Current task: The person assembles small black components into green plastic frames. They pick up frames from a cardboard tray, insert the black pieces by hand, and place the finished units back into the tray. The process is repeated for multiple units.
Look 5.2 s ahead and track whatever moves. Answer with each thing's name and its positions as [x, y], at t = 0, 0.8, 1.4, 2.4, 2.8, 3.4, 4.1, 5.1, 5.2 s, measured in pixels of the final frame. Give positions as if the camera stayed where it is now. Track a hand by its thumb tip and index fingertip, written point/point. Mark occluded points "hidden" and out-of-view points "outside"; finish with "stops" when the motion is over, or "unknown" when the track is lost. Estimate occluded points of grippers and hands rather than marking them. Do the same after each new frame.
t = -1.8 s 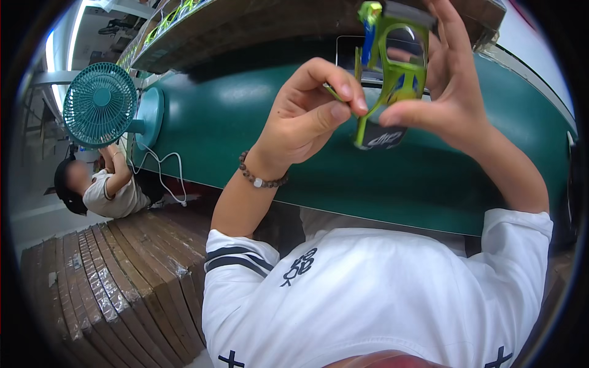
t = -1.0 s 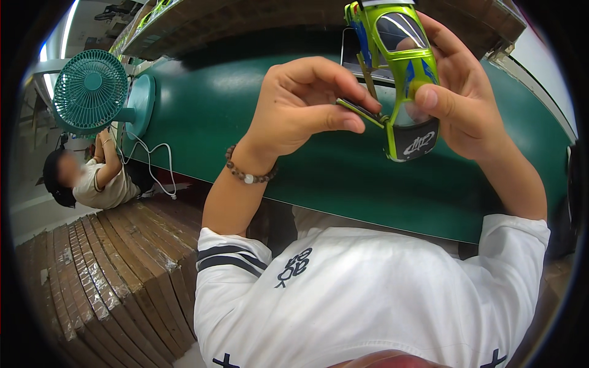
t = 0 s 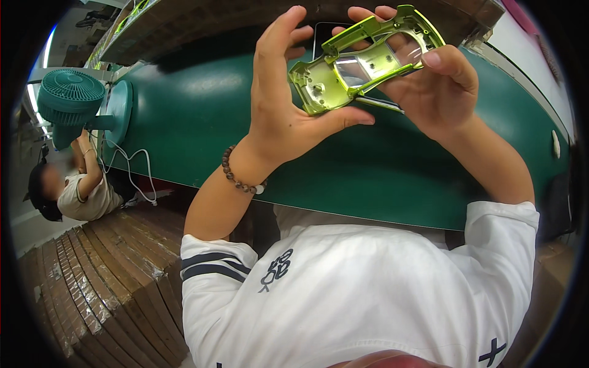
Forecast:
left hand: [368, 119]/[296, 6] [349, 77]/outside [347, 78]/outside [343, 91]/[362, 64] [356, 95]/[358, 79] [348, 112]/[354, 96] [359, 151]/[352, 144] [346, 94]/[350, 85] [351, 95]/[351, 88]
right hand: [422, 50]/[370, 1] [360, 91]/[355, 69] [355, 93]/[354, 74] [363, 102]/[373, 90] [362, 99]/[375, 91] [345, 127]/[357, 61] [350, 136]/[373, 127] [378, 95]/[364, 86] [382, 96]/[369, 93]

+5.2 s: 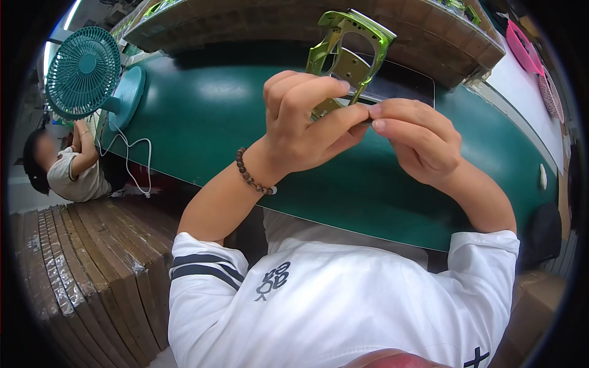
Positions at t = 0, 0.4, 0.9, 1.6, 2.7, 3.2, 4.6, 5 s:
left hand: [357, 117]/[360, 111] [370, 120]/[315, 41] [356, 119]/[316, 51] [355, 117]/[332, 49] [368, 128]/[337, 59] [359, 132]/[331, 57] [346, 152]/[356, 103] [359, 166]/[375, 126]
right hand: [385, 121]/[376, 117] [391, 120]/[414, 126] [358, 129]/[364, 110] [351, 138]/[374, 130] [363, 138]/[378, 140] [353, 142]/[375, 134] [517, 61]/[512, 46] [475, 20]/[475, 18]

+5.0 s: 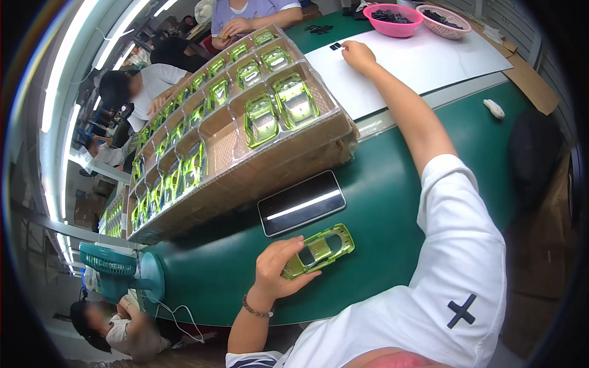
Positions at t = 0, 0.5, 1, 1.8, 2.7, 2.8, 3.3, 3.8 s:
small black plastic piece: [338, 45] [334, 47] [346, 92] [300, 237] [299, 241] [300, 244] [300, 247] [300, 254]
left hand: [317, 270]/[303, 245] [317, 271]/[301, 234] [322, 262]/[286, 216] [321, 257]/[285, 213] [318, 256]/[284, 217] [314, 254]/[282, 220] [293, 248]/[262, 247] [296, 263]/[252, 217]
right hand: [341, 51]/[340, 47] [337, 58]/[337, 56] [363, 100]/[357, 101] [317, 228]/[316, 221] [314, 231]/[312, 227] [317, 233]/[314, 230] [323, 239]/[319, 237] [320, 252]/[314, 248]

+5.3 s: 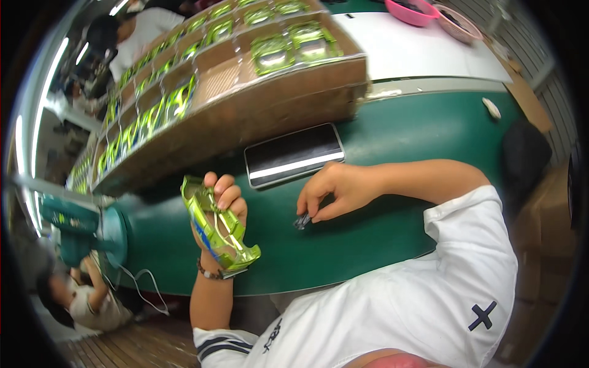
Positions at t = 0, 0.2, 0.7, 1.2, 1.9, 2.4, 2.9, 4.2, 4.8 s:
small black plastic piece: [302, 221] [352, 203] [384, 36] [370, 26] [369, 28] [365, 28] [374, 29] stops
small black plastic piece: [350, 16] [350, 16] [350, 16] [350, 16] [350, 16] [350, 16] [346, 18] [351, 27] [367, 29]
small black plastic piece: hidden hidden hidden hidden [352, 17] [352, 17] hidden [351, 24] [372, 29]
left hand: [175, 188]/[208, 185] [165, 205]/[208, 192] [199, 191]/[225, 186] [201, 189]/[226, 187] [203, 189]/[226, 185] [201, 190]/[224, 186] [205, 189]/[230, 184] [208, 186]/[232, 182] [207, 191]/[229, 183]
right hand: [321, 219]/[318, 216] [362, 194]/[354, 190] [383, 45]/[380, 36] [368, 32]/[375, 25] [373, 33]/[374, 25] [368, 27]/[365, 23] [343, 12]/[347, 13] [364, 25]/[352, 27] [359, 28]/[359, 25]

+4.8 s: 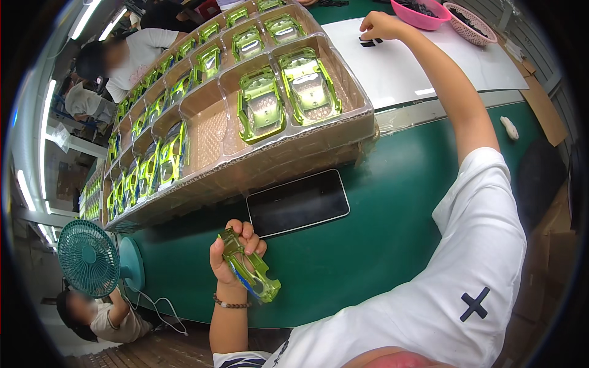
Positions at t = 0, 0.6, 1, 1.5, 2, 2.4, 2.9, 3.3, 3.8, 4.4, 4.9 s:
left hand: [215, 239]/[236, 229] [221, 242]/[241, 228] [214, 250]/[239, 222] [205, 237]/[234, 216] [197, 234]/[229, 215] [222, 237]/[244, 177] [294, 266]/[275, 180] [303, 215]/[292, 168] [332, 231]/[315, 178] [325, 241]/[323, 196] [332, 244]/[332, 198]
right hand: [367, 35]/[367, 31] [395, 27]/[386, 26] [445, 56]/[437, 48] [436, 63]/[426, 57] [409, 53]/[417, 43] [409, 60]/[402, 41] [349, 253]/[327, 199] [348, 246]/[322, 246] [350, 245]/[338, 234] [417, 235]/[409, 229] [388, 50]/[386, 53]

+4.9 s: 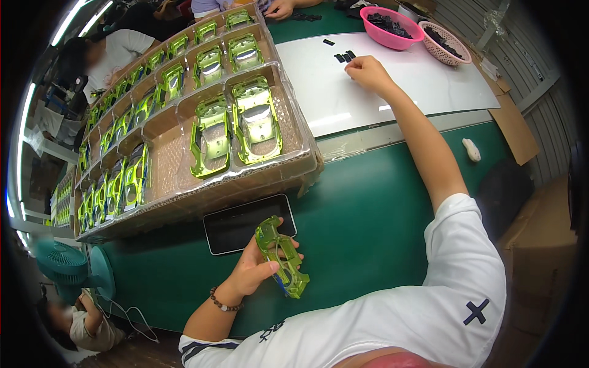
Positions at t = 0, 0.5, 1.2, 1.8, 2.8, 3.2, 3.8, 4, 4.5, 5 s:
small black plastic piece: hidden hidden hidden hidden [291, 53] [309, 67] [352, 106] [328, 218] [217, 277] [216, 274]
left hand: [278, 264]/[281, 220] [276, 266]/[278, 221] [277, 265]/[279, 221] [277, 260]/[279, 217] [281, 262]/[283, 218] [282, 262]/[282, 220] [283, 255]/[284, 215] [284, 266]/[263, 220] [255, 285]/[207, 262] [256, 282]/[208, 261]
right hand: [348, 71]/[347, 73] [360, 73]/[358, 75] [357, 75]/[355, 74] [358, 90]/[352, 87] [326, 84]/[319, 79] [291, 58]/[289, 59] [352, 98]/[347, 94] [342, 193]/[335, 180] [241, 256]/[240, 249] [241, 252]/[240, 246]

